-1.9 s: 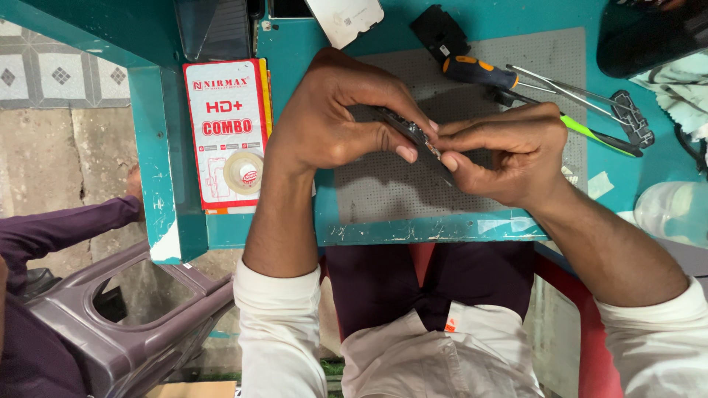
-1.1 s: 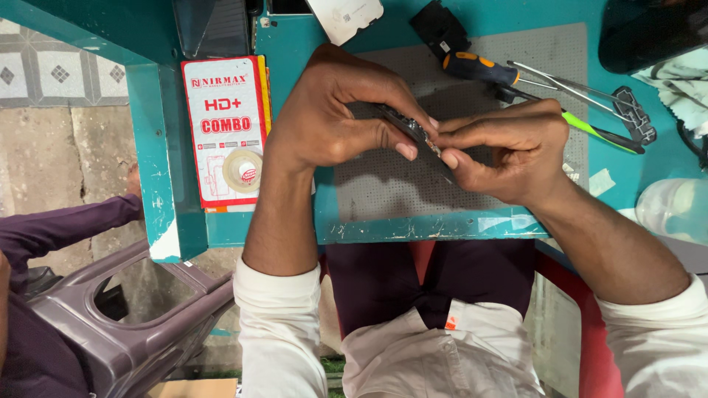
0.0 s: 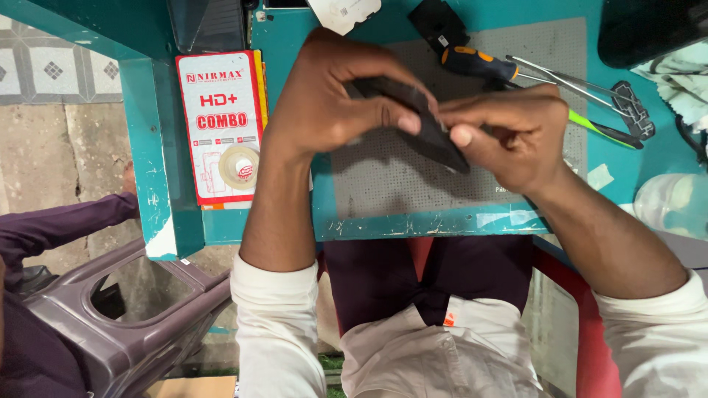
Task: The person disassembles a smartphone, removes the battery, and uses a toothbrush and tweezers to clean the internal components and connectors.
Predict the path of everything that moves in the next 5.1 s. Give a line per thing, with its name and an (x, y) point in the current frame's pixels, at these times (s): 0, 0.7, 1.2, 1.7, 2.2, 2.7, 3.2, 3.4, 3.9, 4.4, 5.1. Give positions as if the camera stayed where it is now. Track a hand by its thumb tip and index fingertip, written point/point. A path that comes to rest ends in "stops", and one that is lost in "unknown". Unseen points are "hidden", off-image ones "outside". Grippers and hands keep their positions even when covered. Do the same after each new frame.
opened smartphone: (420, 124) (423, 59) (405, 44) (407, 49) (400, 54) (399, 58) (401, 58) (403, 58) (403, 59) (428, 20) (380, 42)
left hand: (418, 121)/(416, 101) (382, 12)/(408, 4) (363, 3)/(376, 31) (369, 9)/(390, 4) (382, 13)/(389, 9) (381, 20)/(386, 13) (384, 25)/(387, 9) (386, 28)/(388, 11) (387, 33)/(387, 9) (414, 39)/outside (326, 1)/outside
right hand: (452, 130)/(445, 115) (446, 85)/(435, 68) (420, 68)/(422, 73) (420, 77)/(413, 57) (414, 82)/(407, 58) (409, 87)/(405, 75) (412, 88)/(405, 73) (414, 88)/(407, 73) (413, 88)/(408, 70) (443, 60)/(448, 40) (387, 146)/(399, 71)

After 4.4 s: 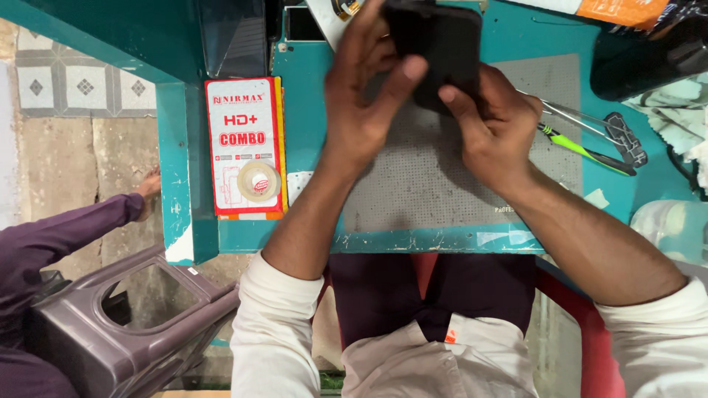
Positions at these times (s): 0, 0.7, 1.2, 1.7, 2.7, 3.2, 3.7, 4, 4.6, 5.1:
opened smartphone: (435, 55) (391, 73) (395, 62) (396, 65) (394, 66) (409, 72) (403, 71) (406, 72) (405, 76) (398, 66)
left hand: (421, 72)/(380, 6) (344, 37)/outside (336, 37)/(384, 39) (344, 41)/(387, 41) (379, 45)/(398, 34) (391, 49)/(400, 47) (382, 43)/(400, 32) (380, 36)/(399, 29) (381, 37)/(395, 37) (360, 37)/(377, 40)
right hand: (448, 90)/(453, 73) (395, 166)/(407, 99) (456, 89)/(447, 64) (441, 118)/(425, 85) (432, 124)/(424, 90) (420, 133)/(412, 116) (424, 132)/(411, 109) (454, 107)/(423, 102) (456, 108)/(421, 96) (458, 126)/(418, 92)

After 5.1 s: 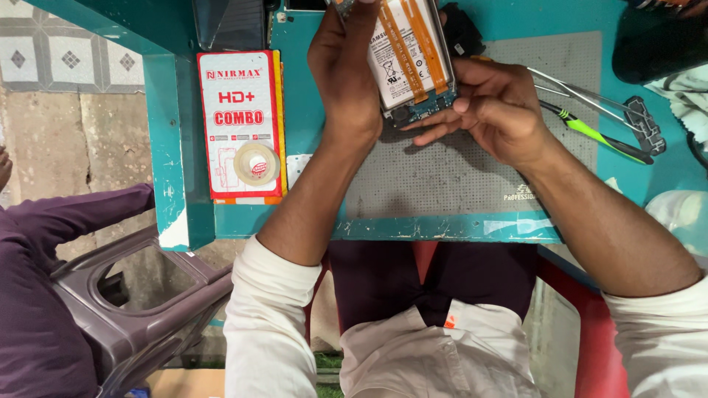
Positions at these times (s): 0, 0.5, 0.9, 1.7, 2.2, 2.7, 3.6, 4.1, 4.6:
opened smartphone: (403, 42) (434, 36) (434, 57) (400, 153) (425, 175) (435, 181) (434, 177) (431, 178) (428, 180)
left hand: (363, 8)/(382, 12) (403, 46)/(412, 19) (391, 87)/(399, 29) (391, 194)/(352, 120) (397, 214)/(383, 141) (410, 222)/(387, 155) (410, 220)/(383, 145) (407, 222)/(380, 145) (407, 215)/(378, 148)
right hand: (464, 109)/(423, 71) (497, 102)/(455, 66) (530, 115)/(505, 103) (453, 127)/(442, 118) (474, 153)/(483, 145) (490, 159)/(495, 142) (483, 110)/(516, 94) unknown

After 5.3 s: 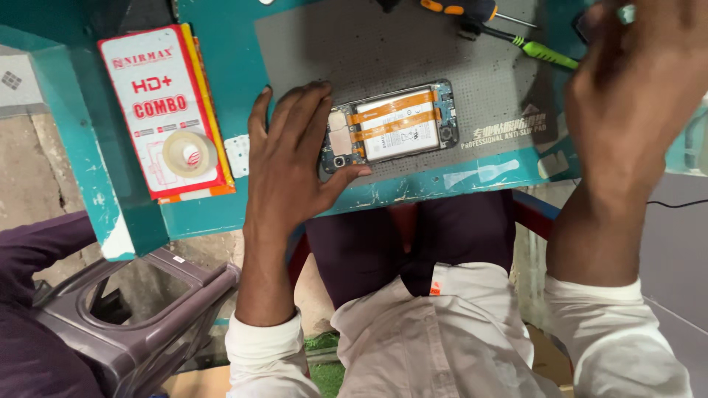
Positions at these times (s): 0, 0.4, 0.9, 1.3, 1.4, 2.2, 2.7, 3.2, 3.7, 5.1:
opened smartphone: (388, 126) (393, 110) (425, 102) (426, 95) (425, 92) (428, 97) (429, 102) (423, 99) (413, 109) (411, 112)
metal tweezers: (550, 79) (566, 116) (481, 100) (474, 90) (472, 93) (471, 89) (468, 83) (548, 85) (548, 16) (511, 7)
green and black toothbrush: (539, 51) (539, 51) (539, 51) (539, 51) (539, 51) (539, 51) (539, 51) (539, 51) (539, 51) (535, 106)
left hand: (372, 171)/(327, 99) (416, 162)/(394, 98) (422, 74)/(421, 67) (421, 67)/(427, 57) (422, 68)/(425, 53) (423, 70)/(421, 63) (425, 74)/(426, 63) (429, 63)/(440, 58) (431, 71)/(444, 65) (442, 84)/(428, 70)
right hand: (613, 52)/(608, 24) (504, 97)/(523, 82) (476, 113)/(480, 108) (471, 118)/(476, 108) (475, 120)/(479, 111) (475, 117)/(480, 111) (473, 116)/(477, 108) (531, 112)/(548, 105) (515, 65)/(542, 60) (525, 107)/(515, 71)

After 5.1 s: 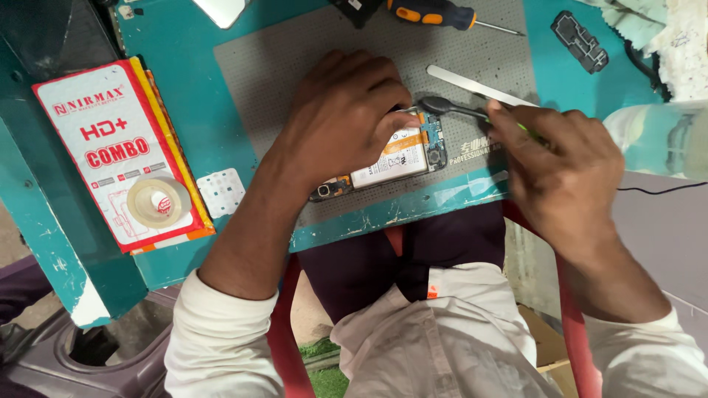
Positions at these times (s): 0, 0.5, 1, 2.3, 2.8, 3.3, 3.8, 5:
green and black toothbrush: (520, 126) (519, 122) (493, 127) (484, 116) (486, 120) (516, 113) (489, 117) (485, 98)
left hand: (414, 123)/(398, 109) (411, 122)/(394, 110) (411, 120)/(393, 111) (410, 113)/(395, 109) (405, 101)/(389, 100) (399, 101)/(386, 99) (399, 100)/(386, 99) (394, 111)/(388, 113)
right hand: (508, 141)/(494, 108) (534, 132)/(509, 107) (515, 144)/(496, 121) (493, 132)/(485, 106) (498, 135)/(488, 112) (539, 136)/(518, 103) (499, 125)/(497, 115) (502, 126)/(494, 95)

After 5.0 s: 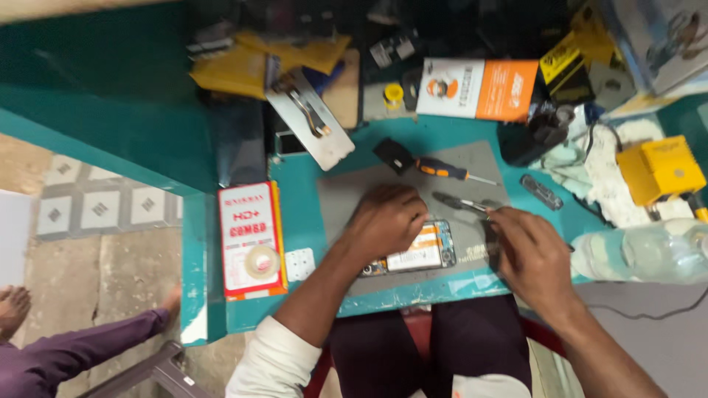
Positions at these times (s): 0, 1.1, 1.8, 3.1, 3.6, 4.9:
green and black toothbrush: (487, 212) (510, 226) (519, 235) (569, 243) (531, 228) (505, 232)
left hand: (423, 215)/(418, 216) (426, 211)/(422, 210) (429, 209)/(424, 207) (432, 210)/(424, 208) (433, 210)/(425, 207) (433, 205)/(425, 202)
right hand: (500, 232)/(491, 211) (474, 227)/(473, 209) (469, 231)/(471, 211) (548, 233)/(564, 214) (526, 237)/(525, 211) (455, 217)/(458, 204)

